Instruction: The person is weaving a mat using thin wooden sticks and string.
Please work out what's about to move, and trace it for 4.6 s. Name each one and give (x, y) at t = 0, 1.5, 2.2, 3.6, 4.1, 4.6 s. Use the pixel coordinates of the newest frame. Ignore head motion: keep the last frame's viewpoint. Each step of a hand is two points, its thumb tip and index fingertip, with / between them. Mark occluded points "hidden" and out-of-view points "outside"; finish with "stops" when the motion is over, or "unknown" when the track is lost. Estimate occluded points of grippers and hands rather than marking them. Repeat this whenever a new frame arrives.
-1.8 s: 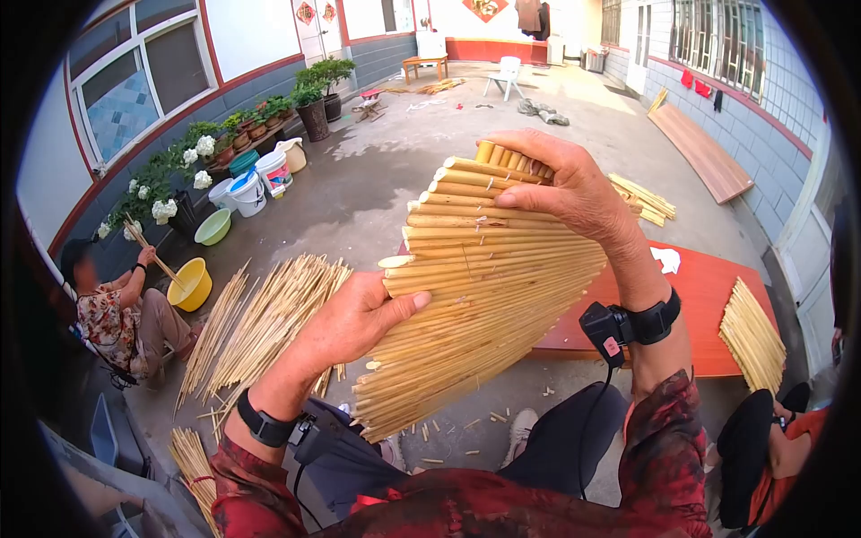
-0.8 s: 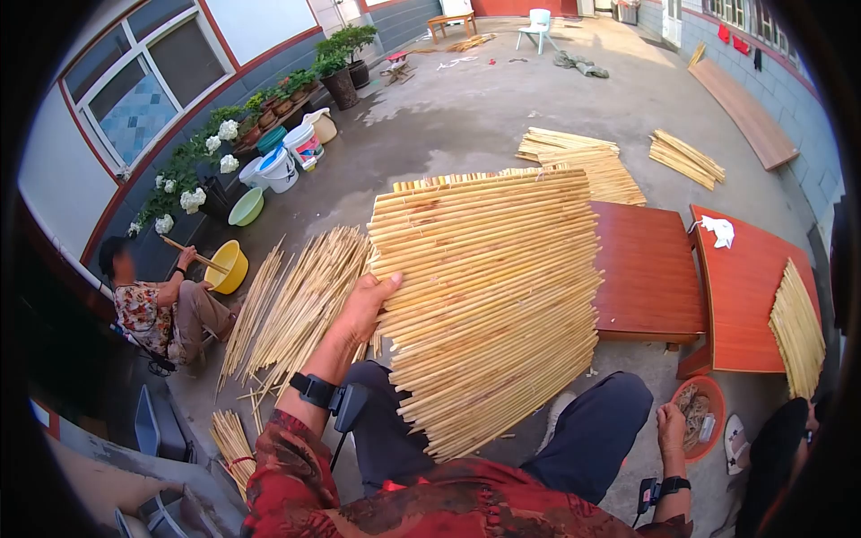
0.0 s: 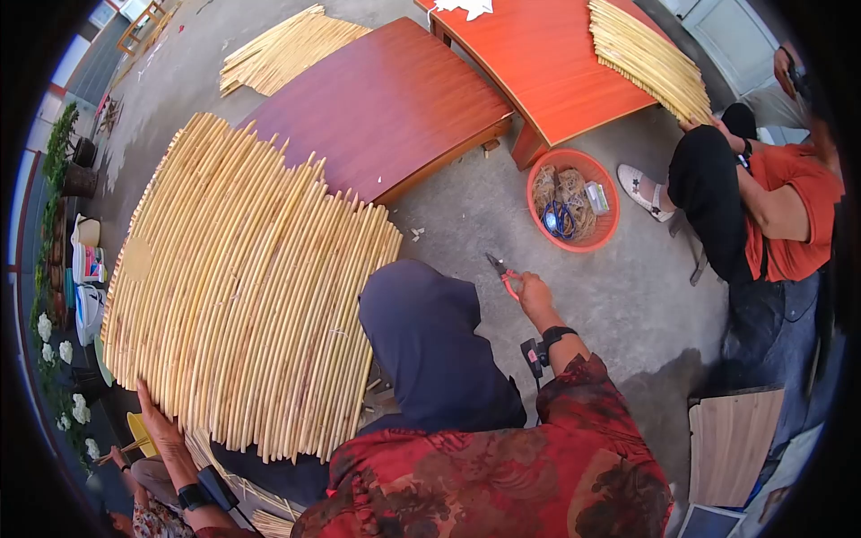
woven stick mat: (242, 296) (217, 327) (183, 356) stops
red-handled pliers: (503, 273) (145, 390) (194, 413) (199, 390) (190, 366) (189, 359)
left hand: (136, 383)/(148, 370) (170, 383)/(181, 363) (202, 434)/(194, 410) (198, 399)/(204, 378) (166, 422)/(167, 408) (174, 399)/(178, 381)
right hand: (515, 286)/(519, 282) (152, 403)/(162, 401) (209, 424)/(201, 410) (229, 408)/(203, 398) (214, 375)/(192, 373) (211, 369)/(191, 366)

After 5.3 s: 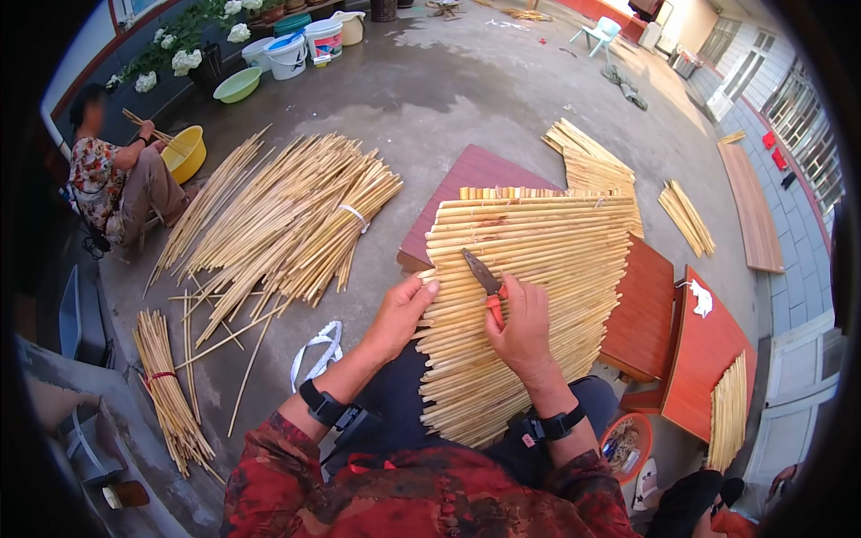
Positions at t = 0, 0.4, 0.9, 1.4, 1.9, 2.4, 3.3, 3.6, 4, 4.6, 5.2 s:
woven stick mat: (521, 296) (518, 296) (525, 298) (529, 299) (530, 308) (542, 312) (542, 303) (542, 302) (537, 304) (533, 306) (526, 310)
red-handled pliers: (491, 288) (490, 287) (493, 288) (490, 289) (451, 348) (473, 369) hidden hidden hidden hidden hidden
white string with needle: hidden hidden hidden hidden hidden (440, 287) (487, 310) (487, 310) (487, 310) (506, 297) (594, 354)
left hand: (435, 283)/(446, 284) (433, 279)/(446, 279) (431, 273)/(445, 278) (427, 272)/(441, 278) (420, 259)/(432, 263) (430, 291)/(433, 243) (428, 251)/(436, 249) (441, 262)/(440, 258) (449, 266)/(453, 263) (470, 273)/(473, 261) (468, 265)/(474, 259)
right hand: (493, 308)/(507, 276) (493, 299)/(500, 277) (491, 303)/(500, 280) (491, 307)/(503, 286) (459, 353)/(466, 331) (481, 387)/(489, 365) (545, 437)/(550, 436) (548, 449)/(553, 448) (619, 353)/(621, 347) (516, 300)/(511, 306) (713, 431)/(692, 436)

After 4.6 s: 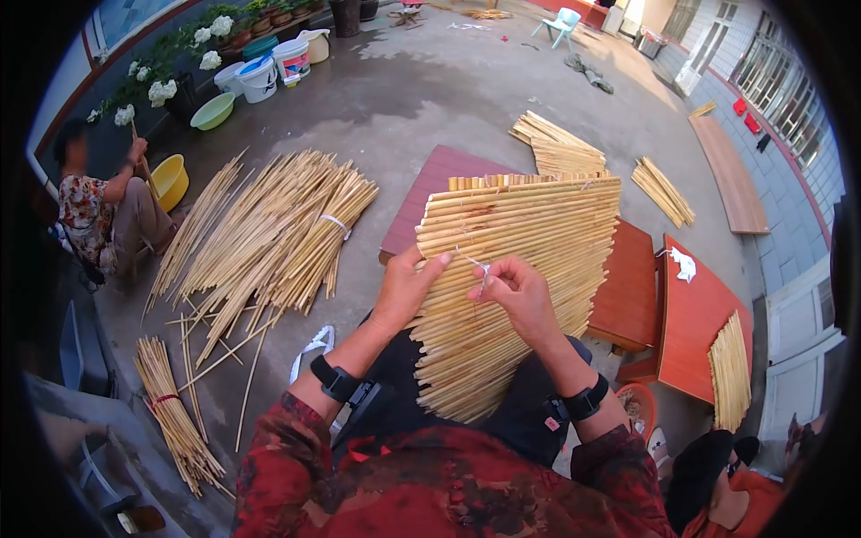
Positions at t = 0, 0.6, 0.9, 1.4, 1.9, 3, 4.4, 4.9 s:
woven stick mat: (509, 278) (502, 283) (504, 283) (512, 279) (514, 280) (520, 268) (515, 281) (527, 285)
white string with needle: (480, 269) (567, 307) (590, 305) (468, 264) (466, 281) (464, 271) (575, 320) (598, 305)
left hand: (445, 254)/(448, 244) (443, 246)/(449, 242) (441, 244)/(449, 240) (453, 259)/(458, 247) (449, 257)/(455, 246) (445, 253)/(447, 245) (446, 262)/(449, 252) (465, 269)/(469, 258)
right hand: (490, 271)/(486, 277) (698, 364)/(680, 374) (682, 356)/(680, 363) (474, 279)/(481, 266) (469, 317)/(475, 317) (420, 337)/(428, 335) (695, 400)/(691, 402) (743, 384)/(745, 377)

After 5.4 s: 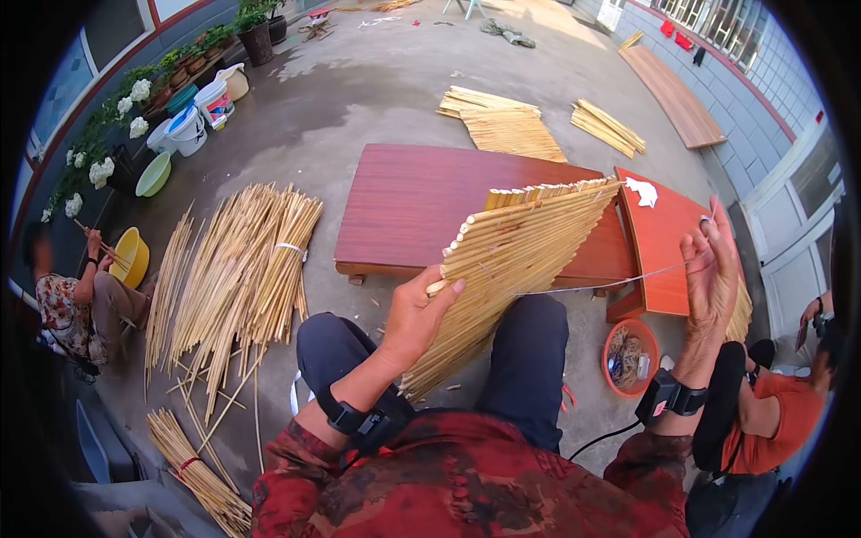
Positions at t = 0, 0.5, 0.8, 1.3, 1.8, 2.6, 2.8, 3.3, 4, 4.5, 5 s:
woven stick mat: (500, 269) (500, 270) (492, 270) (492, 271) (491, 269) (492, 267) (492, 269) (534, 282) (483, 340) (486, 335) (486, 332)
white string with needle: (592, 286) (480, 311) (461, 350) (478, 313) (467, 318) (466, 316) (467, 318) (496, 333) (532, 406) hidden hidden
left hand: (456, 286)/(457, 270) (444, 297)/(443, 275) (442, 291)/(442, 272) (441, 294)/(440, 274) (444, 292)/(442, 277) (444, 291)/(442, 276) (446, 294)/(444, 279) (466, 337)/(468, 314) (498, 409)/(492, 355) (495, 414)/(492, 353) (493, 403)/(495, 349)
right hand: (687, 234)/(685, 201) (485, 323)/(483, 311) (478, 332)/(480, 324) (486, 302)/(485, 292) (485, 306)/(477, 283) (490, 302)/(477, 282) (492, 307)/(480, 285) (504, 336)/(498, 321) (541, 401)/(537, 399) (547, 400)/(546, 402) (553, 393)/(550, 386)

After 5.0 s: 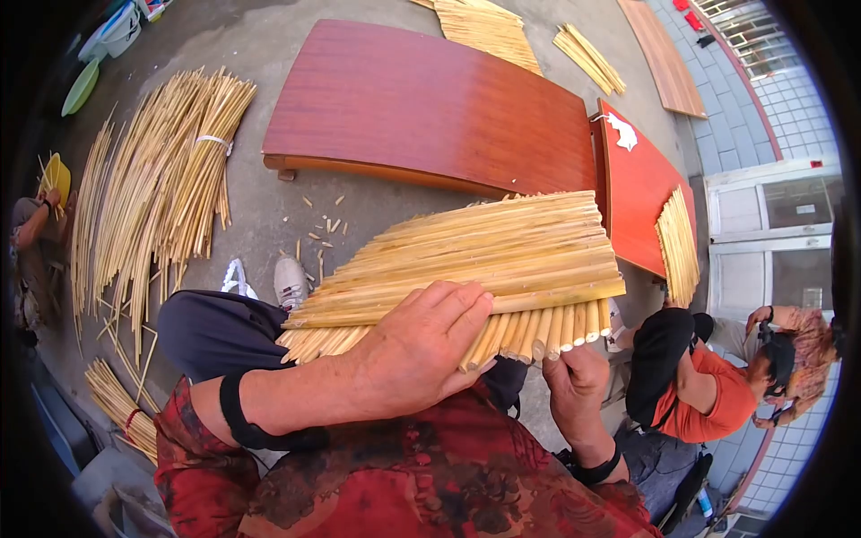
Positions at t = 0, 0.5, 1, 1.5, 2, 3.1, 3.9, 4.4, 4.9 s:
right hand: (543, 353)/(541, 345) (541, 343)/(539, 340) (536, 338)/(535, 333) (534, 335)/(534, 331) (537, 330)/(543, 320) (538, 332)/(543, 333) (535, 329)/(534, 329) (534, 325)/(528, 319) (534, 326)/(534, 310)

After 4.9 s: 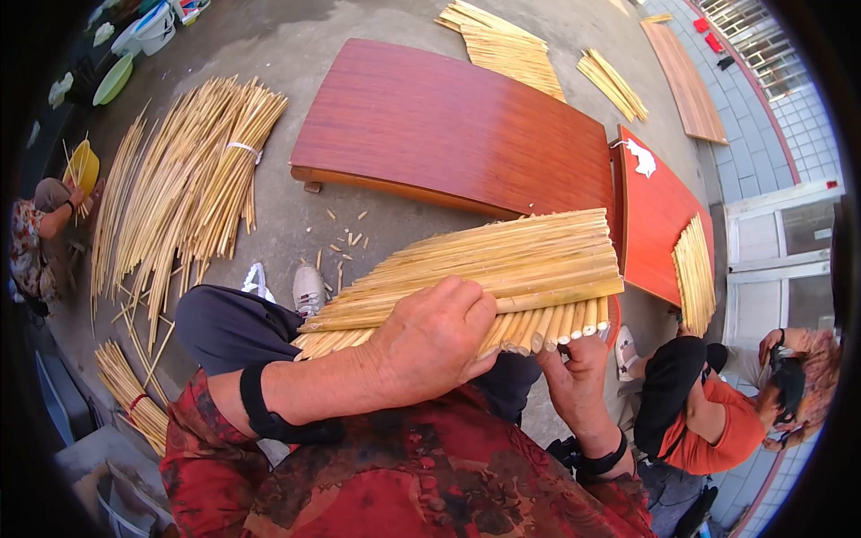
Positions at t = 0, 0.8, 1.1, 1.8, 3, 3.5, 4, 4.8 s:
woven stick mat: (484, 276) (485, 285) (492, 286) (493, 282) (503, 273) (502, 273) (501, 276) (505, 313)
left hand: (479, 358)/(491, 307) (461, 368)/(480, 313) (464, 364)/(482, 308) (471, 366)/(486, 305) (492, 338)/(486, 301) (478, 340)/(492, 295) (493, 344)/(492, 305) (477, 376)/(505, 335)
right hand: (535, 342)/(536, 327) (536, 355)/(539, 335) (550, 358)/(556, 333) (537, 361)/(539, 342) (529, 333)/(529, 316) (548, 336)/(555, 336) (537, 343)/(541, 333) unknown

